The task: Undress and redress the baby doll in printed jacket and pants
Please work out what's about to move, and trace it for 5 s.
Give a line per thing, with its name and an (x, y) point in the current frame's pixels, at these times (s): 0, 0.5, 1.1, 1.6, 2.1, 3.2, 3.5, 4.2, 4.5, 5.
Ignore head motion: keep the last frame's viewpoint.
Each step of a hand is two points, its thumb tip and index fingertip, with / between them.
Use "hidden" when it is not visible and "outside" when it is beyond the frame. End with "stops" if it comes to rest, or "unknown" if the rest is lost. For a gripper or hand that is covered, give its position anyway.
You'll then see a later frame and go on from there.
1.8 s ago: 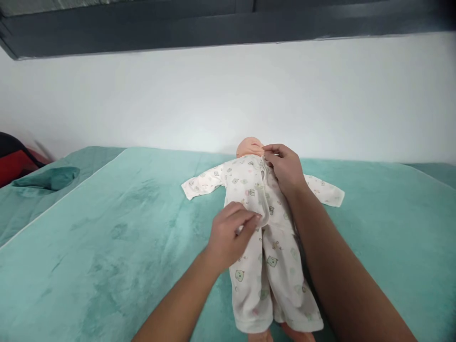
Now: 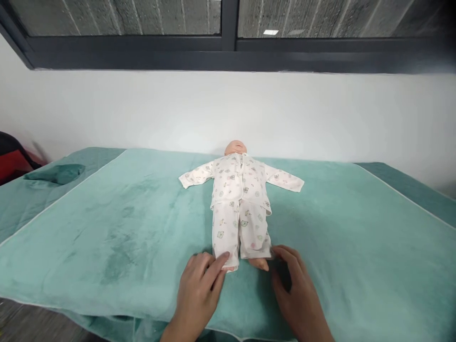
white printed baby pants: (240, 231) (240, 225) (240, 231) (240, 236) (240, 242) (243, 251) stops
left hand: (221, 269)/(227, 255) (260, 267)/(264, 251) (263, 262)/(273, 246) (245, 271)/(254, 262) (241, 279)/(251, 279) (175, 182)/(176, 173) (208, 165)/(212, 157) (232, 151)/(232, 151) (233, 152)/(236, 153) (234, 151)/(239, 156)
right hand: (277, 268)/(273, 251) (273, 256)/(267, 252) (284, 271)/(280, 272) (276, 280)/(274, 285) (242, 222)/(238, 225) (297, 173)/(298, 172) (247, 153)/(251, 158) (240, 150)/(238, 153) (237, 151)/(236, 153) (235, 156)/(236, 156)

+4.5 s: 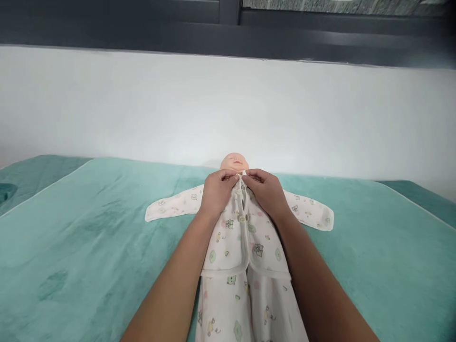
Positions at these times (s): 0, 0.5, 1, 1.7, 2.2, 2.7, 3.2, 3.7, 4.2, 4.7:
left hand: (238, 177)/(242, 178) (239, 177)/(246, 183) (236, 185)/(240, 174) (233, 183)/(240, 178) (231, 184)/(240, 179) (229, 186)/(240, 180) (235, 195)/(242, 195) (241, 193)/(246, 196) (244, 194)/(249, 195) (248, 196)/(249, 192)
right hand: (245, 178)/(242, 179) (241, 184)/(242, 183) (236, 190)/(240, 180) (250, 185)/(245, 182) (254, 183)/(242, 185) (253, 182)/(247, 180) (249, 201)/(256, 206) (252, 193)/(250, 199) (253, 195)/(251, 197) (247, 203)/(249, 200)

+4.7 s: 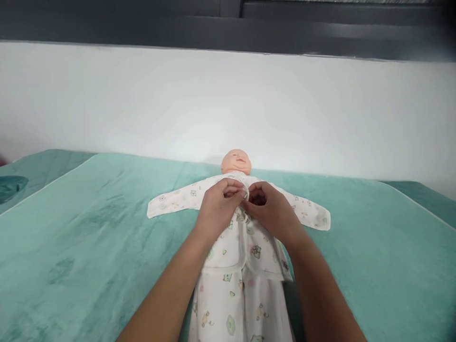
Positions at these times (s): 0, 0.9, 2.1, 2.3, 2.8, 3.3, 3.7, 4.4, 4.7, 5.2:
left hand: (244, 194)/(246, 190) (239, 196)/(233, 180) (232, 196)/(247, 184) (232, 194)/(244, 180) (232, 194)/(240, 177) (232, 194)/(241, 179) (232, 194)/(241, 178) (232, 193)/(240, 177) (233, 193)/(239, 177) (228, 191)/(234, 187)
right hand: (243, 201)/(246, 198) (245, 201)/(245, 194) (252, 197)/(249, 195) (258, 190)/(254, 188) (250, 192)/(239, 187) unknown

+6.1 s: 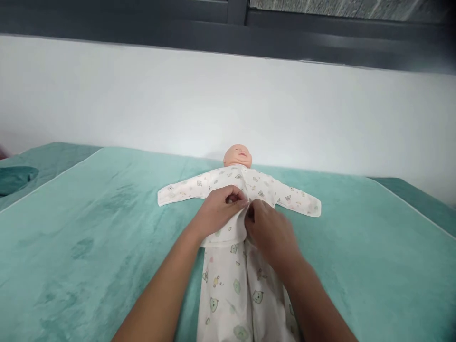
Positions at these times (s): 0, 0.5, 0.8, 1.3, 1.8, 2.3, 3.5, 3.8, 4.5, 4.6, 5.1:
white printed baby jacket: (241, 195) (247, 208) (247, 211) (246, 212) (245, 212) (244, 210) (244, 209) (245, 208) (248, 206) stops
left hand: (248, 200)/(247, 205) (252, 198)/(252, 203) (251, 198)/(250, 201) (250, 199)/(252, 200) (251, 202)/(253, 196) (254, 203)/(252, 187) (241, 199)/(252, 193) (239, 195)/(251, 190) (237, 195)/(249, 184) (237, 194)/(246, 182) (236, 193)/(244, 180)
right hand: (250, 211)/(254, 220) (254, 204)/(257, 210) (253, 208)/(256, 211) (250, 213)/(251, 210) (246, 215)/(251, 210) (245, 216)/(249, 207) (249, 208)/(248, 205) (248, 216)/(247, 213) (244, 262)/(243, 263) (246, 266)/(241, 265) (279, 203)/(272, 205)

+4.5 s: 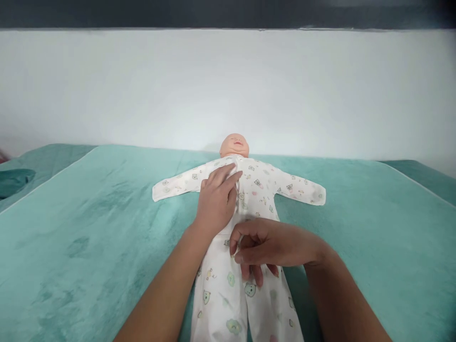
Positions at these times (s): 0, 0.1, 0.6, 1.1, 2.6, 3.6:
left hand: (231, 187)/(243, 175) (231, 186)/(241, 173) (230, 185)/(238, 171) (231, 184)/(238, 168) (209, 177)/(207, 165) (237, 226)/(234, 192)
right hand: (237, 258)/(236, 259) (238, 263)/(234, 260) (274, 192)/(267, 195) (245, 192)/(244, 173) (266, 180)/(267, 168) (246, 201)/(246, 175)

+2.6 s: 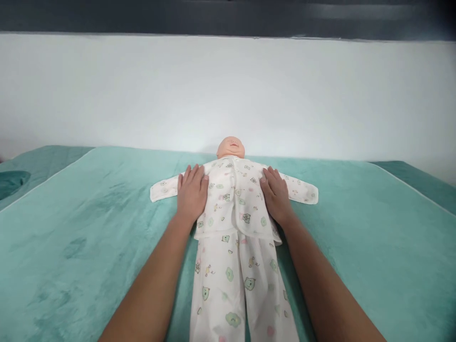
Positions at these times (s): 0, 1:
left hand: (207, 177)/(205, 166) (234, 224)/(231, 191)
right hand: (262, 180)/(263, 169) (243, 200)/(243, 175)

